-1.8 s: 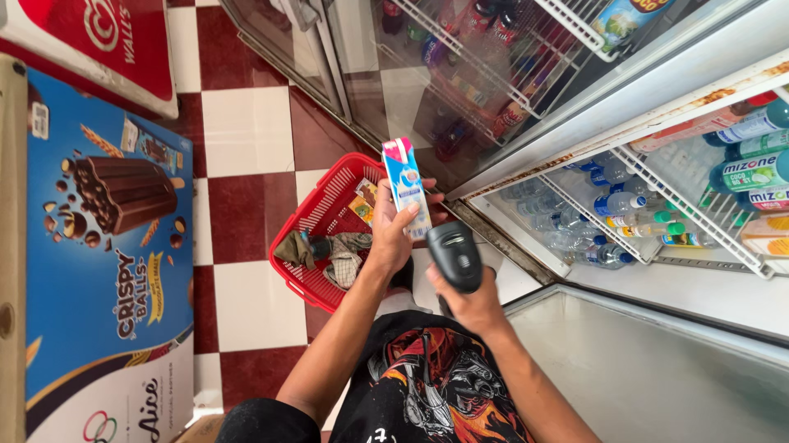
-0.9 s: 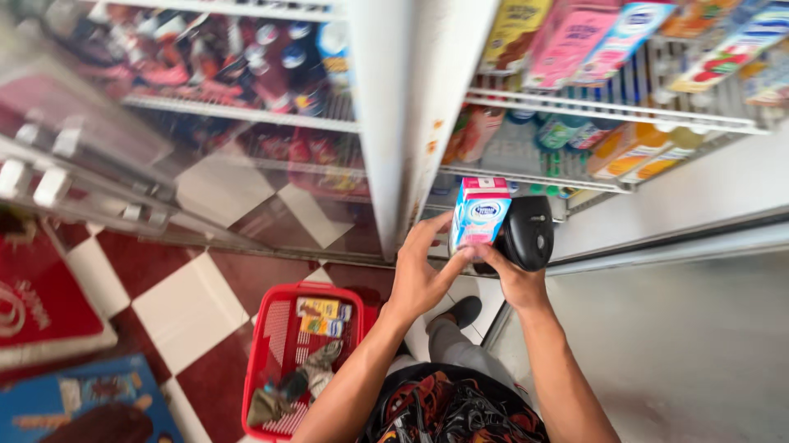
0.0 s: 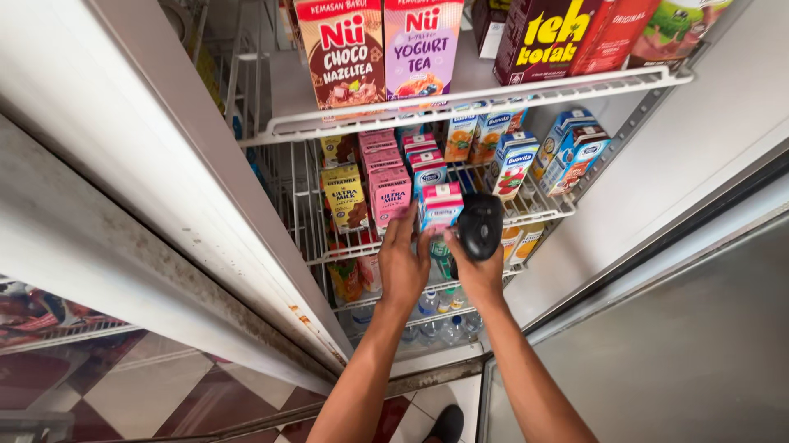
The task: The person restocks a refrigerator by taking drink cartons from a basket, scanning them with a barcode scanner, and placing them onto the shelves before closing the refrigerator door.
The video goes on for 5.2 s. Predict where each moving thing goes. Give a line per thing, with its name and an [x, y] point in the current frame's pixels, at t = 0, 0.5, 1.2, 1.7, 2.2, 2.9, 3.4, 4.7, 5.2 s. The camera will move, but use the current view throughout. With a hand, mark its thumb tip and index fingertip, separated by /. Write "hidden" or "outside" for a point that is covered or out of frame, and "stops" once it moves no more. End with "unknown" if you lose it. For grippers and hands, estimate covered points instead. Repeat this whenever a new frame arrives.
black barcode scanner: [480, 226] [476, 215] [457, 221] [452, 336] outside outside outside outside outside
pink and blue milk carton: [440, 210] [438, 190] [482, 208] stops
left hand: [428, 230]/[414, 202] [431, 214]/[418, 205] [426, 210]/[410, 218] [401, 346]/[400, 345] outside outside/[305, 435] [323, 434]/[306, 423] outside outside
right hand: [447, 236]/[454, 227] [445, 227]/[454, 211] [431, 232]/[441, 219] [420, 333]/[423, 317] outside outside outside outside outside

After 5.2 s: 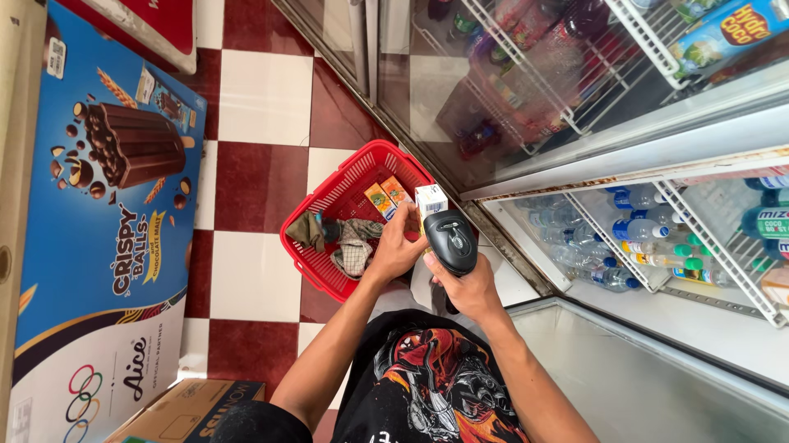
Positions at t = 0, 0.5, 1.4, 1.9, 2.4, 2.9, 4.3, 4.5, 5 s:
black barcode scanner: [451, 241] [528, 222] [696, 311] outside outside outside [573, 236] [478, 232] [424, 224]
yellow Ultra Milk carton: [432, 207] [482, 240] hidden outside outside outside hidden hidden hidden
left hand: [436, 231]/[423, 215] [456, 247]/[450, 215] [718, 325]/[746, 261] outside outside outside [490, 228]/[495, 225] [408, 226]/[411, 230] [399, 216]/[379, 189]
right hand: [428, 259]/[433, 267] [485, 241]/[500, 217] [639, 326]/[664, 278] [771, 197]/outside outside outside [546, 228]/[546, 221] [459, 239]/[461, 232] [409, 233]/[417, 233]

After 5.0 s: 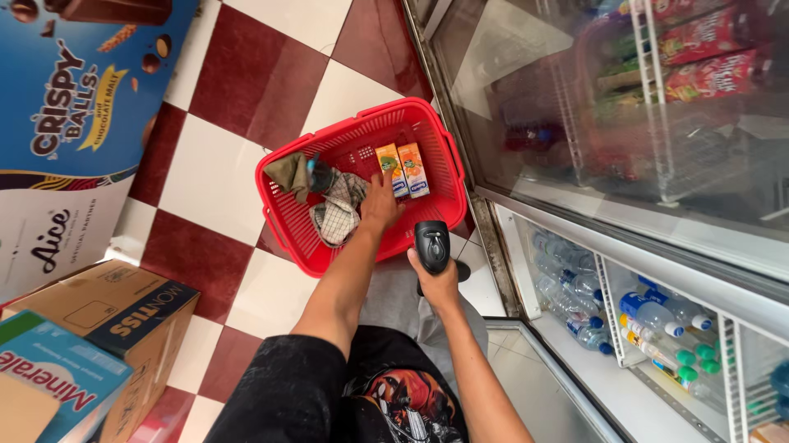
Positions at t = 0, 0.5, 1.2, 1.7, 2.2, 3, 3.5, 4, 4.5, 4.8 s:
black barcode scanner: [432, 246] [433, 230] [477, 261] [506, 285] [470, 288] [467, 285] [517, 294] [533, 305] [565, 311] [553, 317]
Buavita mango juice carton: [391, 170] [401, 164] [427, 244] [462, 276] [429, 282] [427, 280] [492, 281] [502, 303] [533, 294] [525, 298]
checkered cloth: [338, 210] [338, 210] [338, 210] [338, 210] [353, 204] [394, 222] [455, 249] [480, 281] [495, 265] [461, 256]
left hand: [402, 208]/[391, 167] [402, 187]/[416, 141] [391, 214]/[441, 237] [464, 276]/[470, 253] [363, 238]/[363, 221] [391, 228]/[389, 209] [471, 279]/[472, 273] [475, 261]/[473, 261] [466, 238]/[472, 237] [435, 215]/[435, 213]
right hand: [410, 253]/[418, 252] [414, 236]/[420, 230] [446, 267]/[455, 258] [469, 294]/[480, 275] [436, 304]/[443, 294] [430, 298]/[443, 287] [474, 302]/[504, 295] [492, 318]/[507, 294] [524, 312]/[534, 303] [517, 315]/[526, 310]

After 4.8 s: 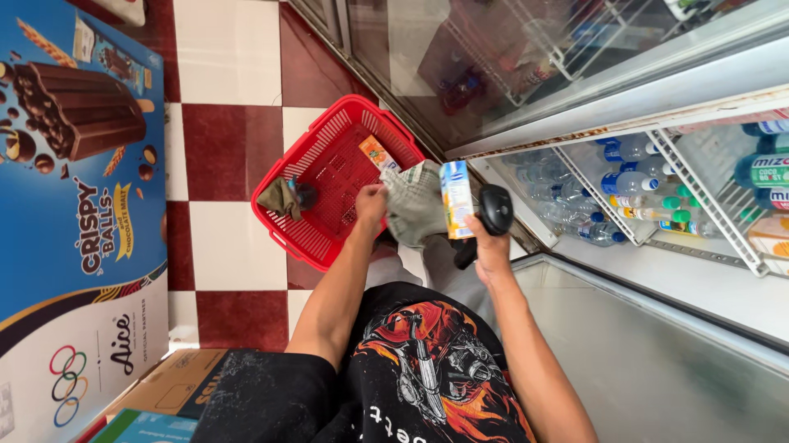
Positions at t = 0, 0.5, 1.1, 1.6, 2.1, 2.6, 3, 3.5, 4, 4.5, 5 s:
black barcode scanner: [496, 209] [491, 206] [479, 249] [605, 284] outside outside outside outside outside outside outside
Buavita mango juice carton: [456, 199] [459, 199] [486, 196] [699, 358] outside outside outside outside outside stops
left hand: [386, 185]/[386, 184] [443, 204]/[440, 190] [460, 181]/[455, 160] [539, 290]/[555, 248] outside outside outside outside outside outside outside
right hand: [467, 221]/[475, 216] [463, 218]/[467, 211] [454, 271]/[460, 275] [547, 300]/[567, 274] [781, 338]/outside outside outside outside outside outside outside

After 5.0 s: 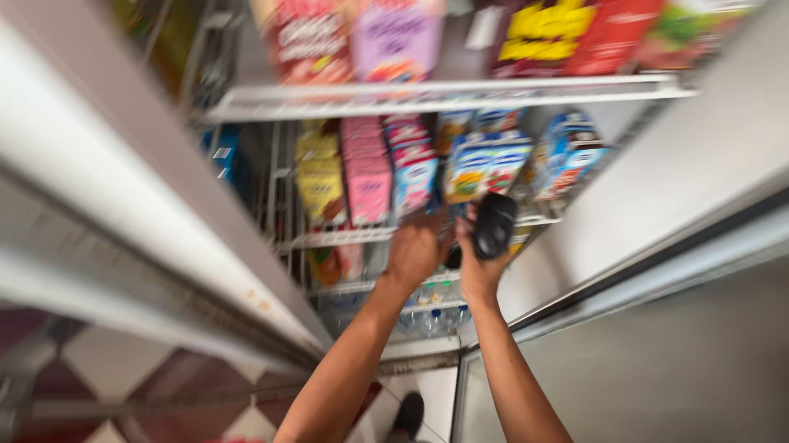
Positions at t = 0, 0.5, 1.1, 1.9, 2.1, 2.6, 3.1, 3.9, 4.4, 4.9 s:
black barcode scanner: [493, 225] [368, 397] [310, 442] [306, 423] [308, 424] [311, 413] outside outside [383, 409] [510, 321]
Buavita orange juice carton: outside outside outside [223, 409] [217, 418] outside outside outside outside [451, 370]
left hand: [448, 225]/[440, 215] [324, 419]/[324, 416] [286, 430]/[286, 435] [310, 420]/[304, 392] [302, 416]/[296, 401] [255, 420]/[247, 428] outside/[216, 440] outside/[236, 424] outside/[298, 388] [454, 338]/[442, 295]
right hand: [458, 232]/[464, 219] [355, 419]/[355, 405] outside outside/[310, 432] outside/[311, 433] [302, 436]/[303, 423] outside outside [341, 441]/[350, 403] [472, 326]/[483, 316]

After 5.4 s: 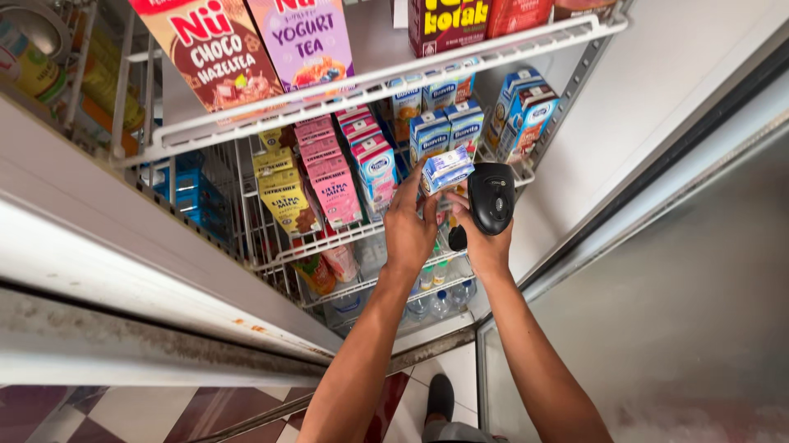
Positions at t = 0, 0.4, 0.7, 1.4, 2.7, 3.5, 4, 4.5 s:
black barcode scanner: [491, 197] [465, 173] [453, 167] [518, 262] outside [374, 382] [325, 328] [334, 341]
Buavita orange juice carton: [446, 176] [420, 134] [409, 117] [469, 130] [469, 130] hidden hidden hidden
glass refrigerator door: [672, 326] [672, 326] [672, 326] [672, 326] [626, 273] [479, 193] [450, 179] [416, 252]
left hand: [435, 193]/[422, 157] [417, 172]/[397, 152] [409, 163]/[396, 154] [458, 284]/[458, 280] outside/[434, 414] [334, 386]/[325, 362] [313, 322]/[312, 309] [321, 321]/[319, 309]
right hand: [456, 206]/[468, 180] [433, 185]/[444, 165] [421, 177]/[431, 159] [481, 258]/[491, 245] outside [347, 403]/[360, 395] [310, 339]/[321, 316] [316, 356]/[326, 319]

